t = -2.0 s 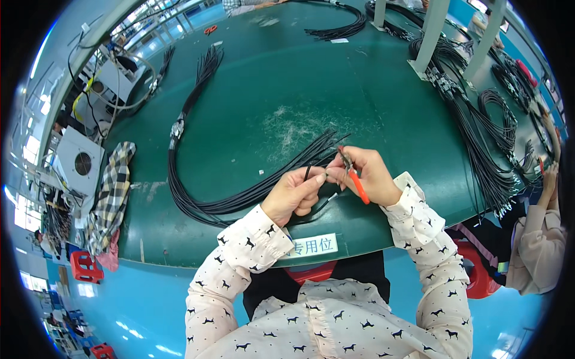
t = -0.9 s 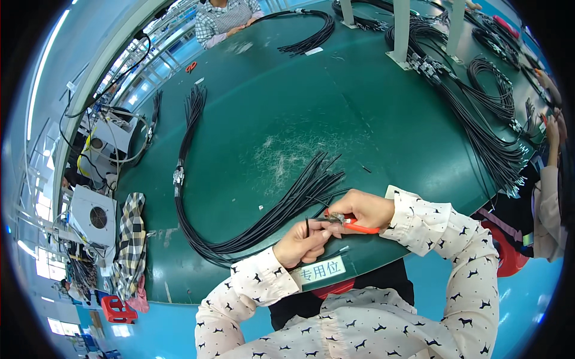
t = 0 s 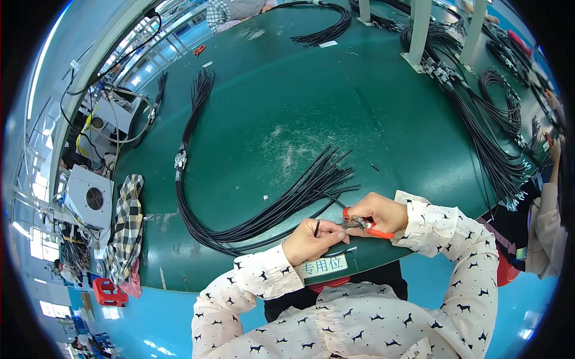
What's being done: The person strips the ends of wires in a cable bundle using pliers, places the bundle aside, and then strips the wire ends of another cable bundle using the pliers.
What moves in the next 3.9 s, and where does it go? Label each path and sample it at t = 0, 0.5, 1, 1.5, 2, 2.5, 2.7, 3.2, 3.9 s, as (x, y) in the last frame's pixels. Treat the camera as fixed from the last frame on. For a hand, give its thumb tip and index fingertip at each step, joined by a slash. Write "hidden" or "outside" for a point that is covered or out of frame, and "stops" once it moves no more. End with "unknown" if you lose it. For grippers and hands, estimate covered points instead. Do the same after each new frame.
red-handled scissors: (364, 225) (370, 219) (417, 168) (370, 190) (331, 198) (320, 201) (319, 200) (323, 201) (326, 201)
left hand: (343, 234)/(348, 241) (344, 230)/(348, 238) (338, 218)/(344, 225) (317, 199)/(326, 200) (288, 186)/(298, 183) (295, 190)/(293, 181) (294, 190)/(292, 180) (296, 193)/(299, 187) (298, 195)/(300, 192)
right hand: (354, 233)/(359, 227) (351, 229)/(360, 232) (386, 172)/(394, 181) (349, 188)/(372, 184) (314, 215)/(344, 189) (301, 221)/(326, 192) (300, 221)/(326, 194) (303, 219)/(332, 197) (312, 218)/(329, 185)

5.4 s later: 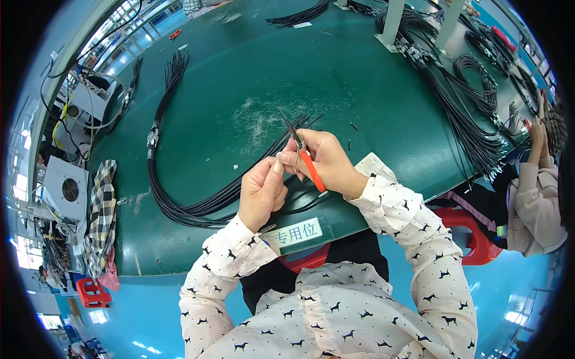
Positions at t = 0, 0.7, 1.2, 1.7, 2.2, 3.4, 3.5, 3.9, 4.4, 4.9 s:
red-handled scissors: (305, 154) (306, 165) (302, 167) (306, 167) (313, 151) (307, 184) (308, 183) (314, 177) (321, 165) (319, 161)
left hand: (276, 162)/(290, 168) (272, 158)/(280, 157) (282, 164)/(286, 158) (275, 164)/(285, 172) (278, 162)/(288, 175) (298, 195)/(304, 200) (298, 196)/(303, 201) (302, 193)/(304, 196) (277, 152)/(286, 151) (292, 159)/(296, 149)
right hand: (281, 157)/(290, 156) (296, 189)/(312, 155) (292, 191)/(305, 154) (300, 187)/(308, 153) (294, 155)/(295, 150) (313, 191)/(317, 179) (315, 192)/(318, 180) (315, 187)/(317, 174) (312, 188)/(327, 158) (308, 185)/(321, 155)

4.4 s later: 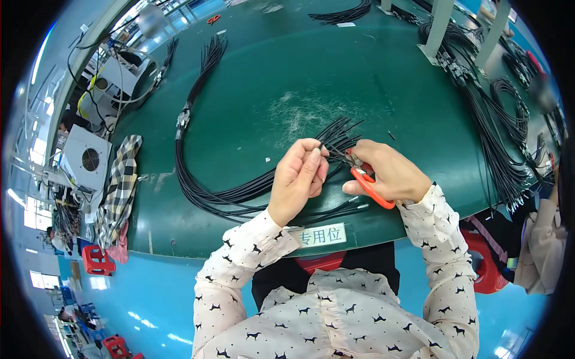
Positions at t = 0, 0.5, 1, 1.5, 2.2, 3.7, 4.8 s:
red-handled scissors: (358, 171) (356, 167) (339, 172) (345, 155) (341, 150) (357, 239) (364, 245)
bundle of black cables: (204, 197) (204, 192) (193, 172) (204, 187) (202, 187) (211, 189) (212, 192)
left hand: (317, 152)/(325, 151) (330, 160)/(334, 151) (311, 159)/(317, 155) (318, 163)/(323, 164) (320, 165)/(328, 165) (338, 236)/(347, 241) (337, 244)/(345, 247)
right hand: (346, 193)/(364, 165) (343, 189)/(358, 160) (329, 188)/(348, 168) (337, 170)/(347, 155) (333, 162)/(341, 155) (359, 239)/(361, 227) (365, 249)/(365, 238)

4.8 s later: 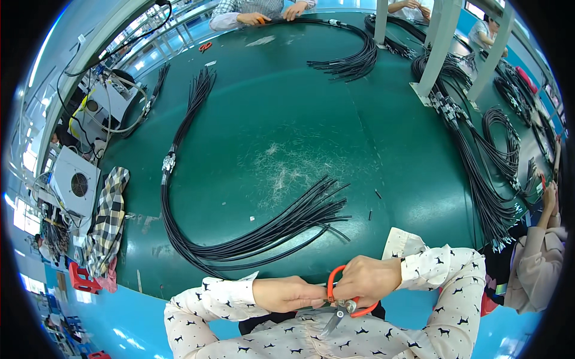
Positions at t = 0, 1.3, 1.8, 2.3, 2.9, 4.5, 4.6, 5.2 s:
red-handled scissors: (344, 303) (408, 198) (335, 230) (323, 234) (316, 234) (400, 200) stops
left hand: (317, 303)/(326, 303) (296, 240)/(298, 257) (282, 229)/(297, 225) (288, 214)/(287, 213) (285, 216)/(282, 217) (298, 299)/(300, 301) (292, 297)/(294, 299) (277, 265)/(287, 251)
right hand: (345, 307)/(345, 298) (395, 204)/(411, 199) (324, 255)/(339, 233) (308, 265)/(330, 229) (301, 263)/(323, 227) (339, 304)/(337, 299) (340, 305)/(339, 300) (370, 209)/(372, 202)

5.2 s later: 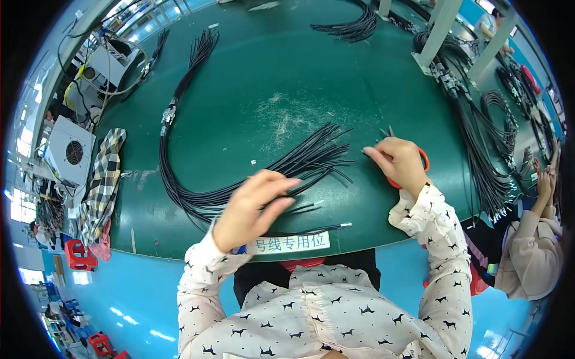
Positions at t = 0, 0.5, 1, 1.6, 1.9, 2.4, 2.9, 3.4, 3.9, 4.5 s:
red-handled scissors: (410, 154) (410, 154) (410, 154) (410, 154) (410, 154) (392, 150) (384, 130) (358, 138) (394, 119) (350, 144)

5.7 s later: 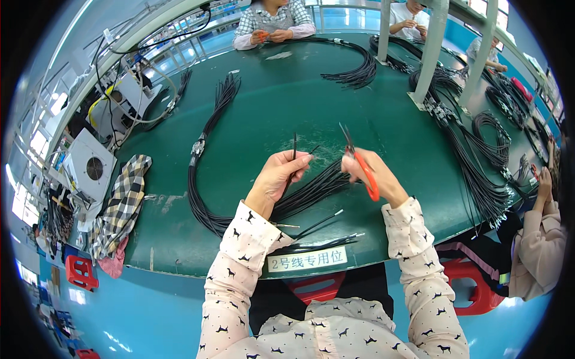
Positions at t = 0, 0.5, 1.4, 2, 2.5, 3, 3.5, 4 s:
red-handled scissors: (358, 159) (342, 185) (341, 188) (339, 190) (360, 185) (350, 176) (353, 173) (354, 173)
left hand: (309, 158)/(313, 161) (321, 166)/(318, 163) (320, 168)/(318, 168) (319, 174)/(317, 175) (321, 180)/(324, 181) (329, 184)/(333, 185) (333, 183)/(338, 180) (335, 179)/(341, 181)
right hand: (339, 161)/(346, 171) (325, 183)/(345, 196) (324, 189)/(343, 189) (326, 198)/(341, 179) (347, 195)/(353, 178) (335, 178)/(335, 176) (339, 173)/(340, 175) (342, 172)/(343, 173)

